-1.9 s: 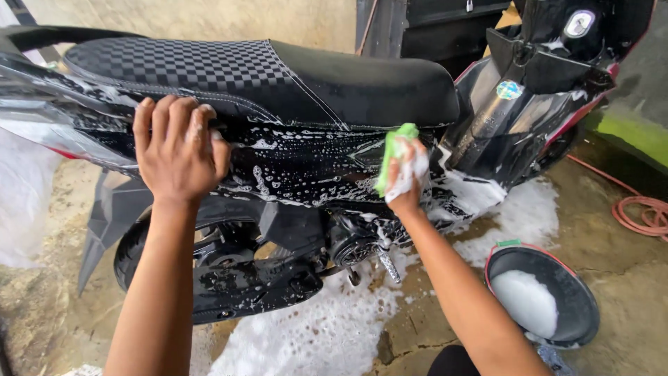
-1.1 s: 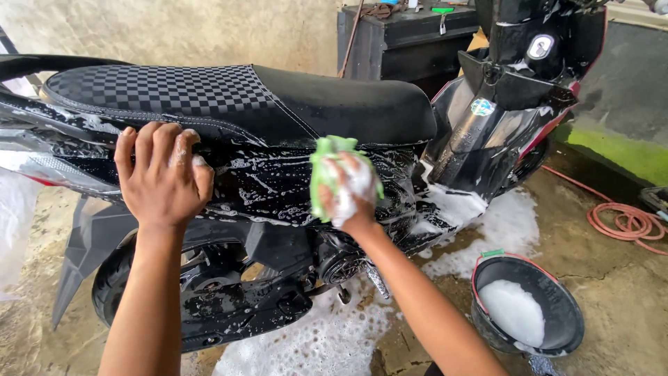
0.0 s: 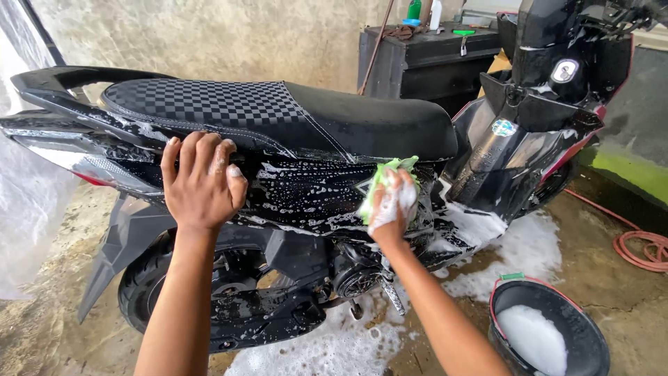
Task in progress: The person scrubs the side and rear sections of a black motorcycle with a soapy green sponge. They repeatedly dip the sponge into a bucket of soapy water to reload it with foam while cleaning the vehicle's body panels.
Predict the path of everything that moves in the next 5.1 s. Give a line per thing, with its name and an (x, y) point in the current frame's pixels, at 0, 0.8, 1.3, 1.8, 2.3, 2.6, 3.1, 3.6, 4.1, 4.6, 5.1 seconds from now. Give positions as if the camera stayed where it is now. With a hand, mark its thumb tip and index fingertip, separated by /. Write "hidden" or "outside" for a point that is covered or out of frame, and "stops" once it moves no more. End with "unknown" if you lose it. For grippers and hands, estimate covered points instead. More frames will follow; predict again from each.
green wash sponge: (388, 188) (372, 189) (308, 181) (331, 184) (316, 180) (332, 183) (346, 177) (320, 181) (350, 180) (361, 175) (407, 179)
right hand: (379, 179)/(392, 165) (364, 179)/(369, 177) (287, 187)/(287, 170) (286, 194)/(295, 170) (298, 197)/(303, 166) (291, 197)/(321, 164) (333, 188)/(335, 166) (299, 204)/(307, 173) (357, 183)/(350, 170) (354, 180)/(353, 174) (405, 181)/(409, 167)

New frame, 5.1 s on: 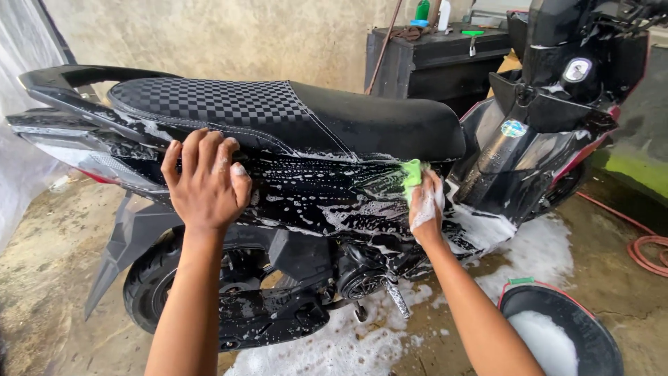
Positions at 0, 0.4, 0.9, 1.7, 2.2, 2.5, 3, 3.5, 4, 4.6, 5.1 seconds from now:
green wash sponge: (415, 182) (308, 195) (387, 193) (358, 225) (266, 186) (236, 176) (229, 181) (113, 144) (149, 161) (59, 135) (166, 167)
left hand: (237, 163)/(236, 145) (237, 163)/(233, 145) (233, 167)/(234, 146) (234, 169)/(230, 146) (247, 169)/(238, 140) (288, 199)/(267, 166) (267, 184)/(240, 157) (159, 138)/(126, 116) (193, 163)/(165, 137) (131, 121)/(120, 122) (203, 161)/(166, 139)
right hand: (413, 183)/(418, 169) (290, 222)/(290, 201) (372, 204)/(380, 188) (336, 244)/(337, 215) (245, 226)/(252, 175) (267, 155)/(237, 136) (277, 143)/(264, 129) (186, 137)/(199, 114) (171, 136)/(199, 117) (177, 133)/(205, 120) (181, 135)/(204, 121)

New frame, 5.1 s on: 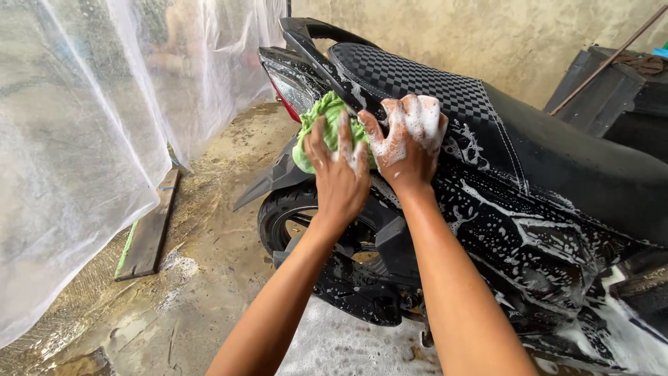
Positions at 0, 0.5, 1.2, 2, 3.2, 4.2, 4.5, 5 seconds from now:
green wash sponge: (330, 134) (286, 67) (306, 97) (330, 134) (340, 128) (341, 149) (298, 101) (324, 128)
left hand: (362, 141)/(342, 109) (302, 72)/(280, 57) (337, 95)/(314, 71) (360, 137)/(336, 104) (347, 147)/(340, 104) (375, 160)/(347, 126) (329, 87)/(299, 65) (357, 123)/(342, 99)

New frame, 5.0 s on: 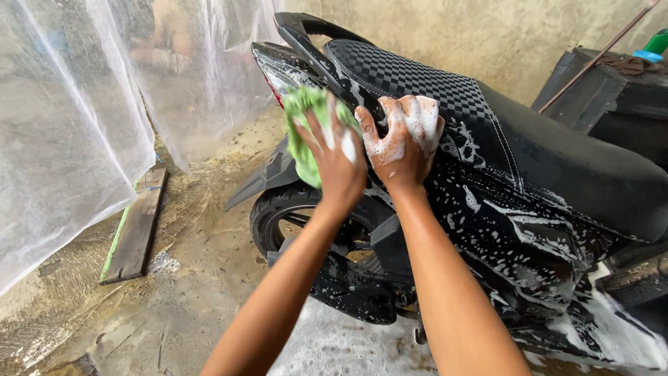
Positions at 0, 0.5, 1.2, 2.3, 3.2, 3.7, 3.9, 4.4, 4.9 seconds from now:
green wash sponge: (316, 129) (305, 111) (310, 162) (322, 128) (323, 121) (287, 87) (317, 118) (325, 126) (297, 97)
left hand: (349, 125)/(334, 101) (347, 112)/(316, 78) (331, 174)/(318, 155) (354, 136)/(343, 105) (350, 139)/(339, 107) (330, 90)/(319, 74) (349, 134)/(341, 101) (349, 134)/(339, 109) (331, 95)/(322, 82)

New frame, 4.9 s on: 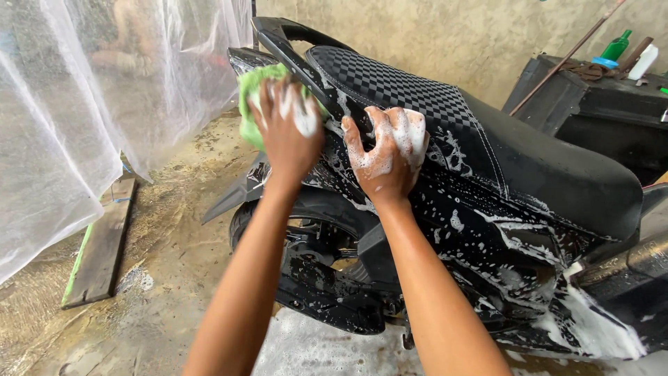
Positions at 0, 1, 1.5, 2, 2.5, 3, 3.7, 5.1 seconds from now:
green wash sponge: (273, 102) (313, 177) (257, 91) (304, 139) (342, 180) (345, 177) (462, 234) (454, 232)
left hand: (310, 101)/(300, 86) (348, 191)/(313, 165) (308, 91)/(299, 79) (344, 168)/(332, 123) (397, 226)/(387, 190) (341, 242)/(351, 231) (385, 156)/(387, 127) (375, 149)/(378, 130)
right hand: (346, 118)/(368, 111) (345, 119)/(365, 110) (361, 121)/(363, 108) (369, 126)/(363, 107) (365, 183)/(369, 152) (328, 208)/(342, 164) (422, 242)/(463, 206) (411, 228)/(444, 197)

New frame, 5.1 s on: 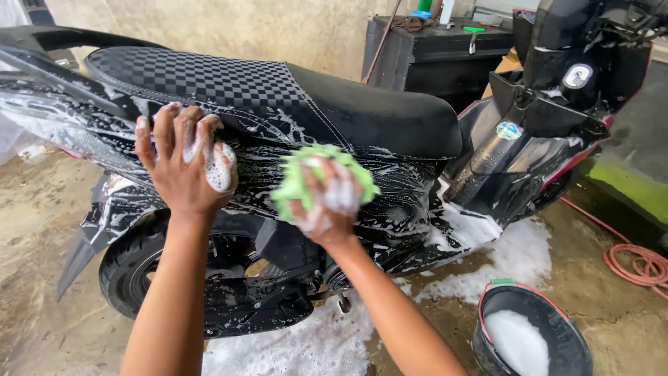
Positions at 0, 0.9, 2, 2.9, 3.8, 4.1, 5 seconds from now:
green wash sponge: (323, 183) (362, 184) (413, 229) (412, 181) (379, 182) (396, 181) (460, 319)
left hand: (220, 136)/(215, 117) (214, 132)/(211, 119) (230, 131)/(225, 121) (230, 143)/(229, 126) (238, 149)/(232, 120) (340, 184)/(331, 151) (466, 339)/(472, 303)
right hand: (286, 194)/(305, 157) (344, 188)/(356, 160) (415, 217)/(420, 219) (413, 184)/(416, 167) (366, 187)/(373, 167) (402, 185)/(404, 175) (463, 287)/(467, 290)

